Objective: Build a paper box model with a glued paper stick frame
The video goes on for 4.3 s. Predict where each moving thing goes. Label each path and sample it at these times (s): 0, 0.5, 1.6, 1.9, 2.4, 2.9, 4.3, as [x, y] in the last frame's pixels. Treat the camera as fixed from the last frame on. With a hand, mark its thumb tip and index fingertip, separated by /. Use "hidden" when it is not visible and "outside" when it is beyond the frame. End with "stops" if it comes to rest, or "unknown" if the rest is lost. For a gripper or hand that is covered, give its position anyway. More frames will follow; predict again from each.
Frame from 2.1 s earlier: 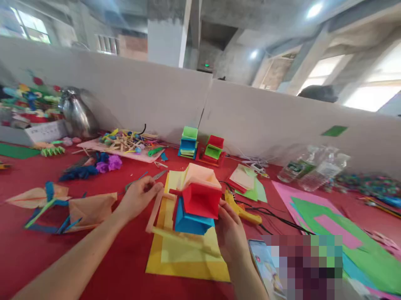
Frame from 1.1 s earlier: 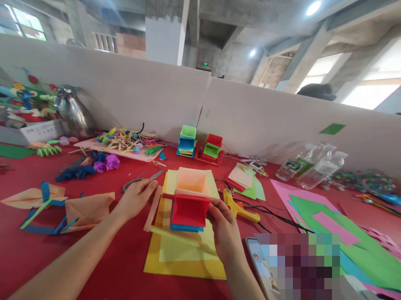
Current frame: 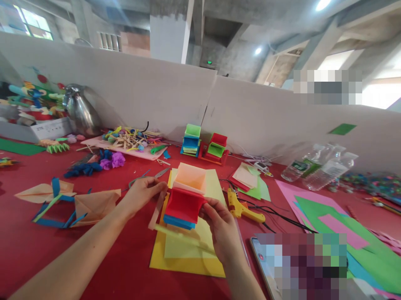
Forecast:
multicolored wheel of folded paper boxes: [185, 197] [185, 198] [185, 196] [185, 196] [184, 197] [182, 198] [187, 188]
left hand: [168, 183]/[164, 190] [168, 182]/[162, 188] [166, 181]/[169, 179] [167, 181]/[169, 181] stops
right hand: [205, 202]/[203, 201] [202, 205]/[202, 200] [202, 204]/[203, 196] [202, 206]/[205, 197] [209, 209]/[214, 187] [202, 171]/[192, 168] [205, 192]/[204, 186]

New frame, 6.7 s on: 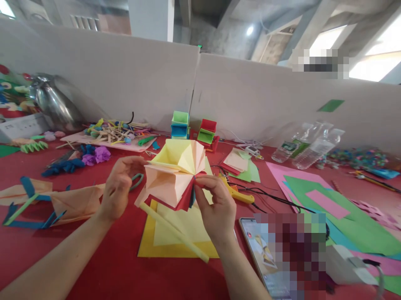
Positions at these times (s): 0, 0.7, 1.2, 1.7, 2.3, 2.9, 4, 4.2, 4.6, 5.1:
multicolored wheel of folded paper boxes: [175, 173] [177, 167] [174, 165] [174, 165] [169, 162] [195, 163] [204, 179] [197, 181] [191, 187] [182, 187]
peach and yellow paper stick frame: [160, 217] [158, 218] [156, 219] [162, 242] [160, 240] [153, 224] [156, 220] [157, 217] [156, 208] [156, 211]
left hand: [127, 176]/[142, 160] [177, 204]/[149, 160] [168, 190]/[145, 163] [167, 191]/[144, 165] [164, 188]/[139, 162] [131, 187]/[147, 160] [151, 179]/[156, 176] [152, 174]/[155, 174] [155, 176]/[159, 175] [160, 179]/[162, 176]
right hand: [198, 187]/[196, 183] [194, 188]/[194, 183] [187, 190]/[184, 189] [189, 190]/[188, 189] [187, 191]/[185, 192] [205, 179]/[212, 176] [214, 179]/[218, 176] [210, 180]/[212, 178] [201, 183]/[205, 182] [195, 184]/[199, 183]

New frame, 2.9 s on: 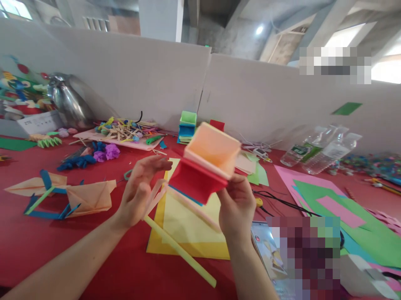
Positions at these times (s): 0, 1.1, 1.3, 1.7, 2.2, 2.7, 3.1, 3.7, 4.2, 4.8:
multicolored wheel of folded paper boxes: [206, 164] [212, 180] [205, 182] [199, 187] [190, 187] [191, 187] [191, 186] [181, 185] [175, 182] [165, 180]
peach and yellow paper stick frame: [168, 222] [166, 218] [167, 215] [166, 206] [166, 209] [169, 212] [166, 212] [191, 220] [185, 216] [178, 210]
left hand: [147, 185]/[161, 159] [161, 178]/[166, 175] [162, 173]/[165, 173] [165, 175]/[168, 174] [170, 178]/[172, 175] [169, 178]/[170, 174] [169, 177]/[169, 174] [164, 176]/[164, 173] [160, 173]/[160, 171] [153, 170]/[154, 166]
right hand: [216, 181]/[224, 178] [225, 180]/[228, 177] [221, 181]/[222, 180] [211, 184]/[215, 183] [206, 184]/[209, 184] [208, 185]/[210, 184] [208, 184]/[209, 183] [215, 199]/[209, 191] [202, 240]/[203, 190] [197, 226]/[198, 189]

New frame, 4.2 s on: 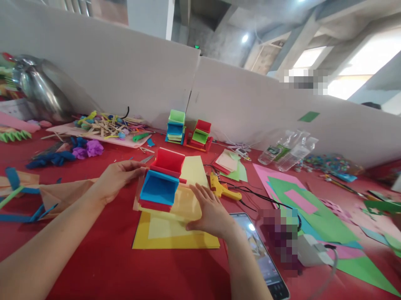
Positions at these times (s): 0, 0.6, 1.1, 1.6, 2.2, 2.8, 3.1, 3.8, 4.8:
multicolored wheel of folded paper boxes: [162, 178] [152, 176] [148, 178] [148, 175] stops
peach and yellow paper stick frame: [172, 210] [165, 205] [165, 203] [174, 199] [174, 196] [168, 195] stops
peach paper sheet: [227, 162] [227, 162] [227, 162] [227, 162] [232, 156] [208, 198] [166, 273] [175, 259] [172, 254]
left hand: [148, 169]/[148, 168] [141, 166]/[142, 163] [137, 158]/[139, 163] [195, 231]/[205, 224] [175, 213]/[185, 212] [208, 237]/[204, 203] [148, 283]/[162, 270] [148, 249]/[139, 260] outside/[136, 287]
right hand: [188, 231]/[190, 186] [183, 219]/[185, 185] [184, 217]/[186, 184] [236, 163]/[238, 162] [235, 163]/[238, 160] [202, 238]/[195, 232] [219, 277]/[224, 240] [210, 251]/[212, 225] [196, 295]/[190, 280]

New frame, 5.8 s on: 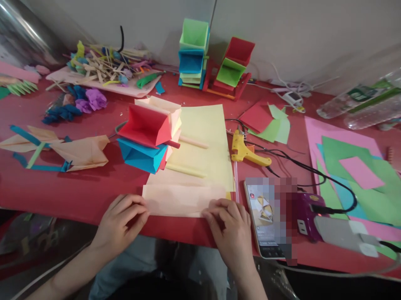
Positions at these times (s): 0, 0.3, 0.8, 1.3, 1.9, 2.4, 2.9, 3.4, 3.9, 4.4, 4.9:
left hand: [144, 211]/[146, 214] [150, 217]/[155, 206] [157, 227]/[160, 223] [151, 211]/[147, 216] [185, 253]/[193, 219] [185, 250]/[193, 220] [185, 248]/[193, 219] [183, 243]/[191, 219] [179, 250]/[189, 222] [160, 251]/[171, 220] [157, 246]/[163, 217]
right hand: [208, 211]/[207, 213] [204, 213]/[204, 216] [209, 220]/[204, 218] [207, 212]/[208, 215] [208, 213]/[214, 216] [217, 216]/[219, 220] [219, 217]/[222, 220] [203, 239]/[194, 220] [216, 243]/[209, 225] [181, 232]/[173, 214] [205, 234]/[198, 216]

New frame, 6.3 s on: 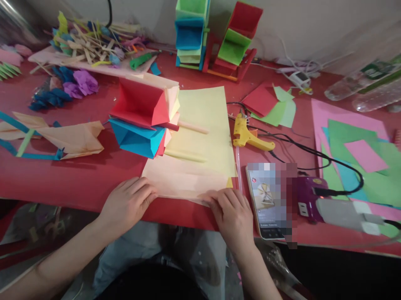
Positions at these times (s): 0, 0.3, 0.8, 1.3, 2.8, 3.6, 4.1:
left hand: [155, 193]/[153, 197] [160, 195]/[167, 193] [187, 233]/[194, 201] [187, 229]/[195, 202] [157, 194]/[159, 195] [189, 228]/[191, 195] [187, 226]/[190, 195]
right hand: [208, 197]/[209, 199] [206, 193]/[214, 199] [222, 199]/[220, 197] [220, 207]/[211, 195] [199, 197]/[197, 197] [204, 190]/[211, 193] [215, 189]/[225, 192]

